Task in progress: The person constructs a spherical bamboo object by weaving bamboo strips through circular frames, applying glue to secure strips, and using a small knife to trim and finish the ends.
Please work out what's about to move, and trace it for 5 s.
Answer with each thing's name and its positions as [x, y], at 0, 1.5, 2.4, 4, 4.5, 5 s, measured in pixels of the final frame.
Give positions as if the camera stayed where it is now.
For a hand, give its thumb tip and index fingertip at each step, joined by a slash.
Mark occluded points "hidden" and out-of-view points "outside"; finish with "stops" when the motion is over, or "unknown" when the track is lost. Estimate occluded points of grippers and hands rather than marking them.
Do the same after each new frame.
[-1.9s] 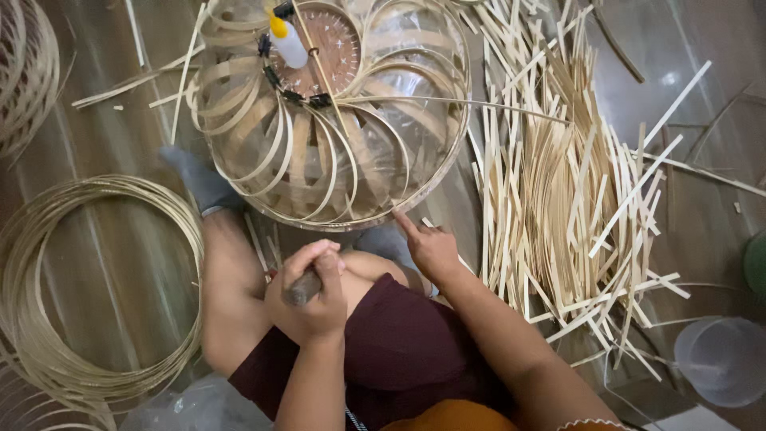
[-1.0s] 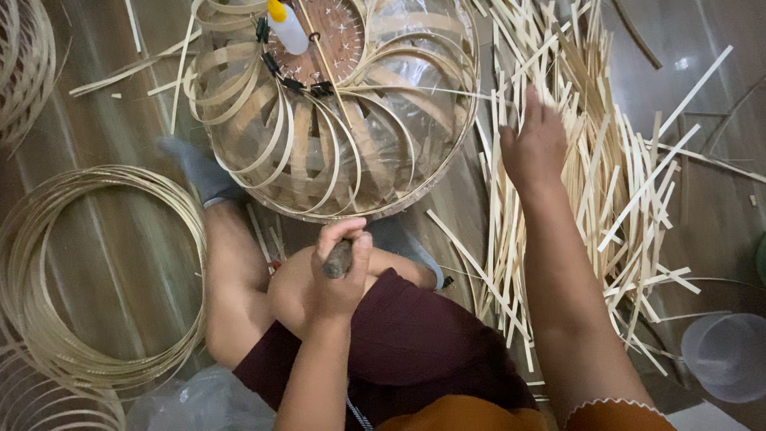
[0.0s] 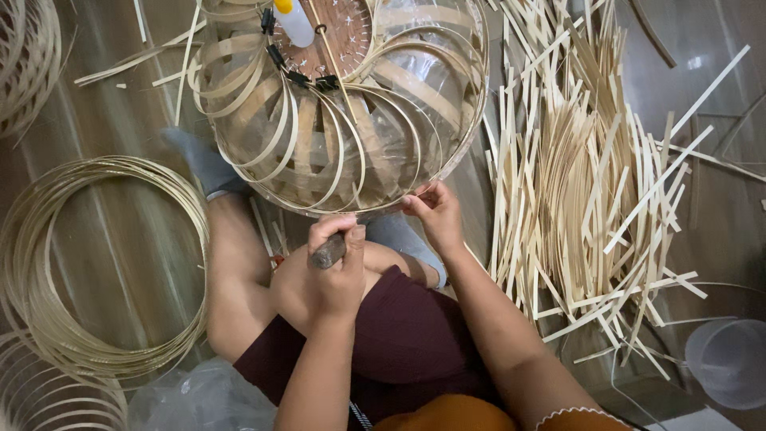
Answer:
small wooden-handled knife: [330, 250] [345, 239] [372, 213] hidden hidden hidden
single thin bamboo strip: [436, 138] [430, 140] [434, 111] hidden hidden hidden
left hand: [358, 231]/[349, 223] [377, 227]/[368, 218] [392, 217]/[391, 209] outside outside outside
right hand: [407, 197]/[416, 195] [402, 195]/[406, 194] [410, 181]/[409, 185] unknown

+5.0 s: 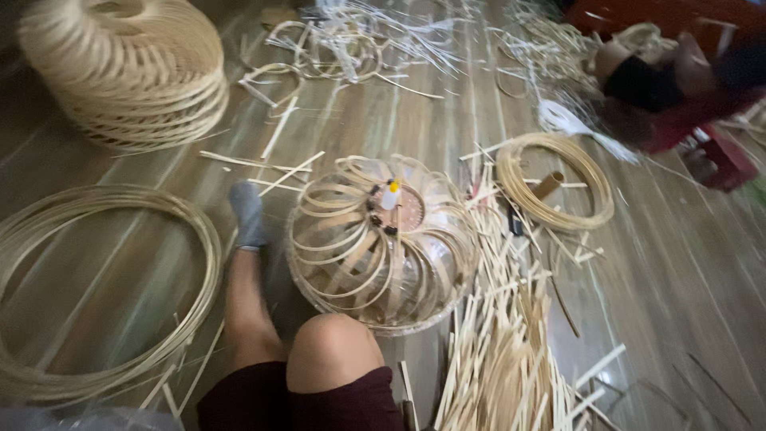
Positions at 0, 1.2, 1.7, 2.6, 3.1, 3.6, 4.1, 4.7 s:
round woven bamboo frame: [383, 243] [383, 243] [372, 239] [381, 241] [382, 249] [377, 247] [375, 258] [369, 251]
left hand: [262, 146]/[258, 152] [286, 191]/[278, 184] [317, 278]/[318, 268] [355, 306]/[341, 286] [333, 256]/[306, 229] [351, 310]/[333, 272] [345, 311]/[321, 263] [342, 309]/[343, 274]
right hand: [403, 422]/[405, 424] [458, 299]/[460, 294] [470, 299]/[458, 288] [459, 314]/[451, 303] [412, 355]/[395, 345] [448, 330]/[432, 325] [414, 370]/[402, 371] [433, 421]/[451, 427]

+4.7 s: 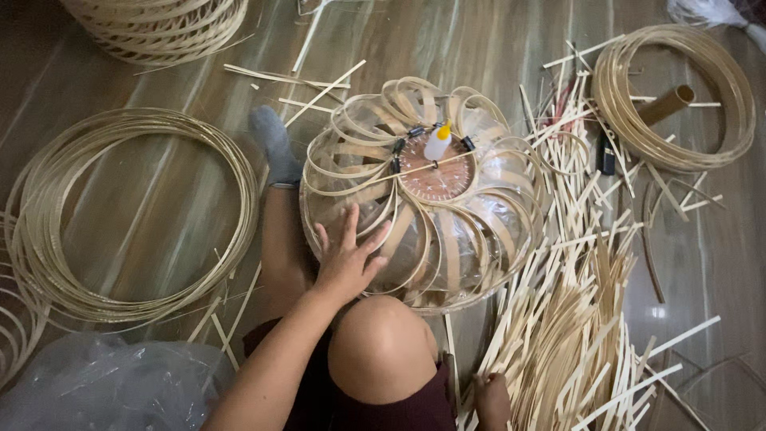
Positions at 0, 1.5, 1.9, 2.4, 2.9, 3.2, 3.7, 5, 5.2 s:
round woven bamboo frame: [423, 194] [407, 201] stops
small bunch of bamboo strips: hidden [435, 294] [437, 300] [464, 266] [456, 260] [454, 257] [461, 255] [462, 231] [462, 229]
left hand: [384, 260]/[388, 223] [417, 268]/[421, 246] [428, 273]/[434, 271] [419, 258]/[426, 233] [421, 259]/[430, 233] [421, 259]/[429, 232] [420, 257]/[429, 230] stops
right hand: [473, 370]/[491, 378] [460, 345]/[453, 341] [442, 332]/[441, 326] [472, 277]/[471, 266] [463, 253]/[463, 241] [463, 251]/[460, 237] [464, 250]/[462, 237] [479, 236]/[477, 227] [472, 235]/[469, 229]

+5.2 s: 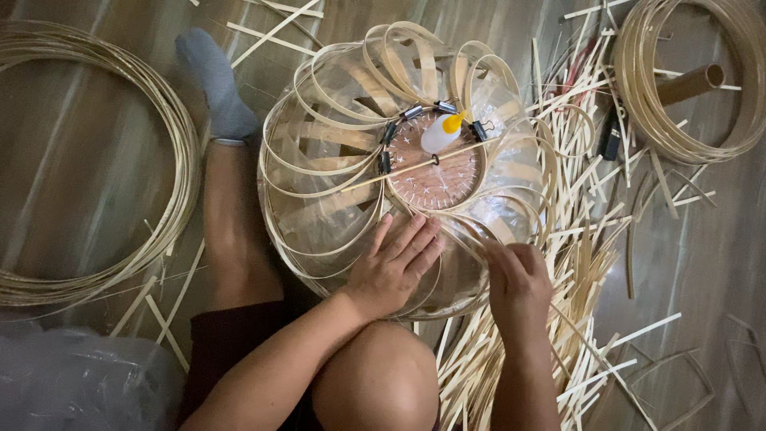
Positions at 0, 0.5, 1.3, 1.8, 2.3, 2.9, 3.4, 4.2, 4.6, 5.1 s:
glue bottle with yellow cap: [442, 133] [442, 133] [442, 133] [450, 126] [525, 234] [487, 278] [479, 268] [494, 267] [493, 264] [511, 264]
small bunch of bamboo strips: [479, 245] [481, 242] [487, 244] [519, 268] [514, 272] [527, 282] [523, 284] [533, 289] [540, 291] [551, 293]
left hand: [420, 265]/[440, 237] [423, 263]/[444, 238] [420, 263]/[443, 238] [421, 267]/[445, 240] [425, 268]/[445, 245] [426, 267]/[445, 245] [441, 269]/[439, 246] stops
right hand: [490, 252]/[486, 243] [480, 243]/[474, 229] [474, 233]/[481, 232] [436, 142]/[471, 110] [513, 243]/[524, 222] [475, 292]/[497, 267] [465, 274]/[486, 255] [485, 273]/[502, 258] [484, 268]/[500, 253] [504, 266]/[516, 250]

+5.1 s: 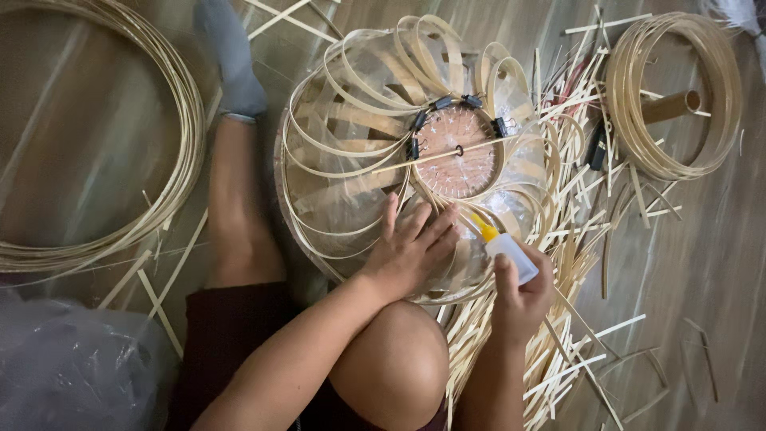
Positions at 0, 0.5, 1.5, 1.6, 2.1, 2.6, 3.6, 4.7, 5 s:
glue bottle with yellow cap: [509, 255] [474, 136] [451, 123] stops
black binder clip: [500, 127] hidden hidden hidden hidden [501, 115] [593, 80] [571, 199] [441, 181]
small bunch of bamboo strips: [545, 281] [538, 285] [543, 284] [543, 282] [547, 275] [497, 225] [498, 234] [517, 252] [534, 265]
left hand: [444, 259]/[455, 230] [441, 257]/[453, 230] [432, 248]/[455, 228] [431, 247]/[456, 226] [433, 245]/[457, 222] [441, 248]/[456, 225] [443, 248]/[456, 222] [438, 246]/[458, 224] [431, 243]/[453, 220]
right hand: [505, 255]/[514, 243] [459, 139]/[480, 122] [499, 123]/[511, 119] [502, 120]/[511, 117] [508, 114]/[510, 116] [501, 99]/[513, 102] [617, 70]/[601, 82] [584, 201]/[580, 201] [451, 181]/[452, 174]

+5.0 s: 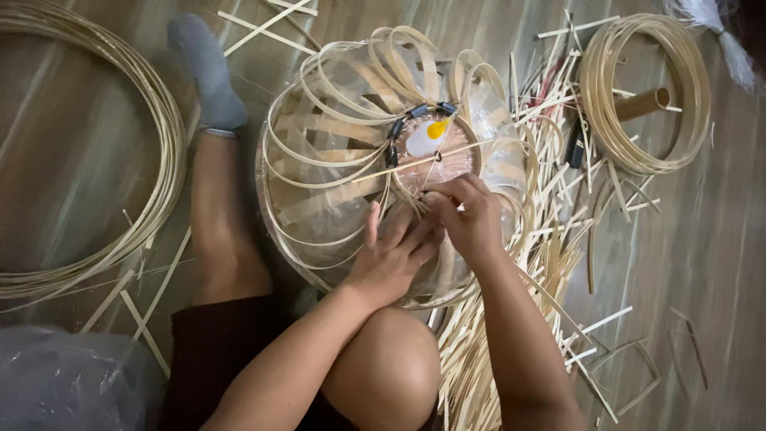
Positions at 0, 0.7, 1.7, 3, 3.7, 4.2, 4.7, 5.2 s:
round woven bamboo frame: [397, 170] [397, 170] [397, 170] [411, 179] [410, 172] stops
small wooden-handled knife: hidden hidden hidden hidden [383, 390] [413, 386] [439, 361] [417, 349]
black binder clip: [424, 196] [415, 201] [417, 199] [444, 191] stops
small bunch of bamboo strips: [521, 275] [525, 270] [529, 273] [537, 281] [527, 263] stops
left hand: [418, 257]/[439, 233] [422, 257]/[440, 233] [419, 255]/[443, 230] [431, 267]/[452, 236] [352, 254]/[359, 238] [331, 244]/[336, 232] [317, 236]/[319, 220] [319, 241]/[323, 224]
right hand: [434, 196]/[435, 188] [428, 195]/[429, 190] [425, 200]/[428, 184] [414, 315]/[408, 300] [385, 347]/[400, 338] [430, 356]/[428, 354] [436, 374]/[457, 363] [409, 363]/[432, 351]

